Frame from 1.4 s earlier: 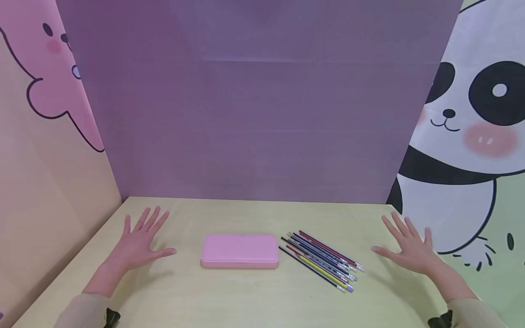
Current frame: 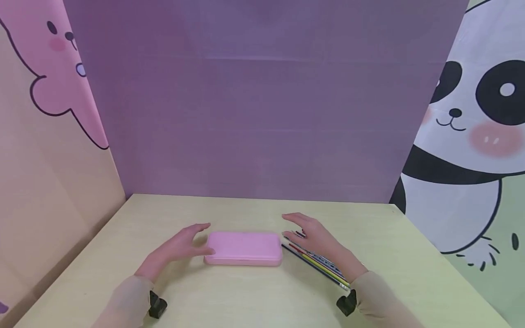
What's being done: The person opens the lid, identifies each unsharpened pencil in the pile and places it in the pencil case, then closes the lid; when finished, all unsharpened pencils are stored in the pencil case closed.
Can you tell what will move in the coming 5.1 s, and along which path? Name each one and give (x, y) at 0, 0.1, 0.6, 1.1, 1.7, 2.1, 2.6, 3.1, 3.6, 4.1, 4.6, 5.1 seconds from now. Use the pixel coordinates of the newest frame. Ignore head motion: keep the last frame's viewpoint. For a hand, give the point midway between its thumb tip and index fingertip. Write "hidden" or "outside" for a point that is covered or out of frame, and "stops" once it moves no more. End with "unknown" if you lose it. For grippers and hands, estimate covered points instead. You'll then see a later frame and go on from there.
pink pencil case: (244, 248) (244, 248) (244, 248) (238, 246) (236, 242) (234, 241) (233, 240) (230, 239) (249, 250) stops
left hand: (224, 234) (224, 236) (226, 243) (226, 241) (226, 237) (226, 235) (229, 236) (228, 237) (229, 242) (231, 246) stops
right hand: (292, 224) (287, 225) (272, 233) (262, 242) (261, 241) (261, 239) (262, 236) (263, 233) (268, 217) (272, 217) (285, 224) (290, 241)

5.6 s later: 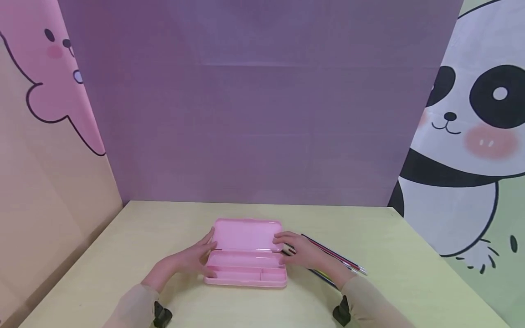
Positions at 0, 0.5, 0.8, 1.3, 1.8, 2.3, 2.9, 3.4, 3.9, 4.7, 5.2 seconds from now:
right hand: (286, 247) (287, 247) (287, 248) (284, 248) (287, 245) (300, 235) (320, 231) (334, 234) (345, 241) (346, 250) (347, 251)

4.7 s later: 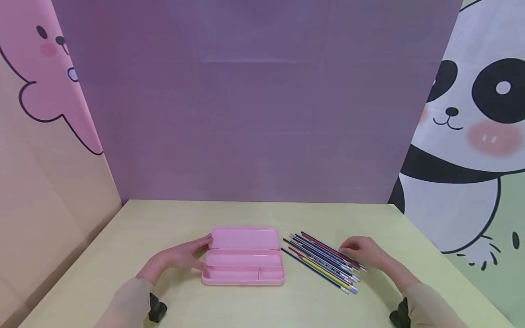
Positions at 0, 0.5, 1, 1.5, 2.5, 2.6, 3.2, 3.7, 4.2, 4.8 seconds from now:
dark blue pencil: (332, 250) (333, 249) (334, 247) (329, 239) (308, 235) (306, 235) (285, 237) (266, 243) (254, 248) (247, 254)
right hand: (347, 248) (348, 249) (350, 251) (347, 243) (330, 237) (328, 236) (311, 239) (293, 243) (282, 245) (274, 248)

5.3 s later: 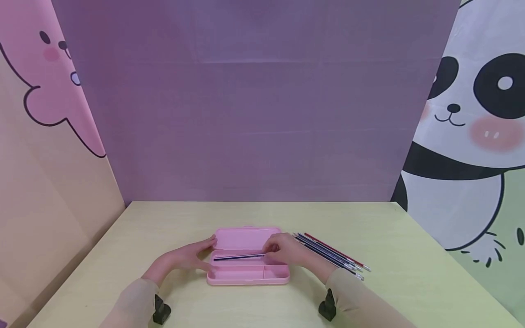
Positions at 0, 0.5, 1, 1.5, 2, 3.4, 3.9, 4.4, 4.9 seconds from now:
right hand: (274, 251) (275, 251) (277, 245) (290, 239) (311, 233) (346, 240) (349, 246) stops

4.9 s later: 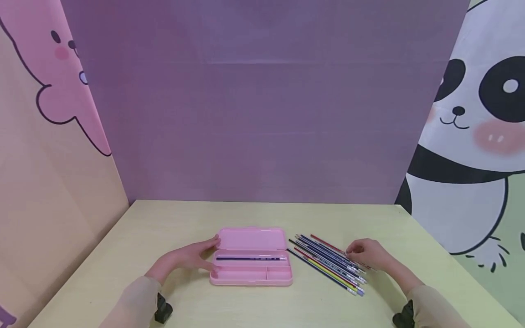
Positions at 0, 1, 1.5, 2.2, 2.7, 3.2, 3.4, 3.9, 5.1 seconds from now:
red pencil: (341, 251) (339, 242) (334, 238) (318, 236) (300, 235) (280, 243) (271, 244) (255, 254) (248, 262)
right hand: (354, 252) (353, 245) (350, 241) (336, 236) (324, 237) (304, 243) (297, 244) (282, 252) (274, 259)

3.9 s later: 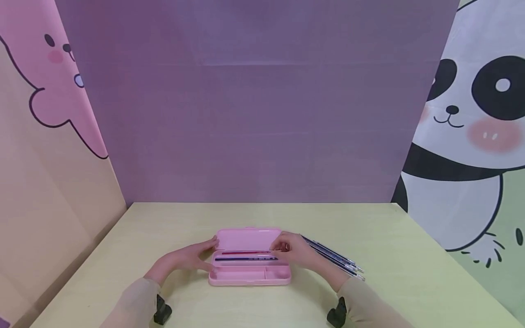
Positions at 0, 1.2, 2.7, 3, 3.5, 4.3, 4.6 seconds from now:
red pencil: (255, 251) (248, 260) stops
right hand: (281, 249) (274, 256) (288, 243) (296, 239) (311, 234) (333, 239) (337, 244)

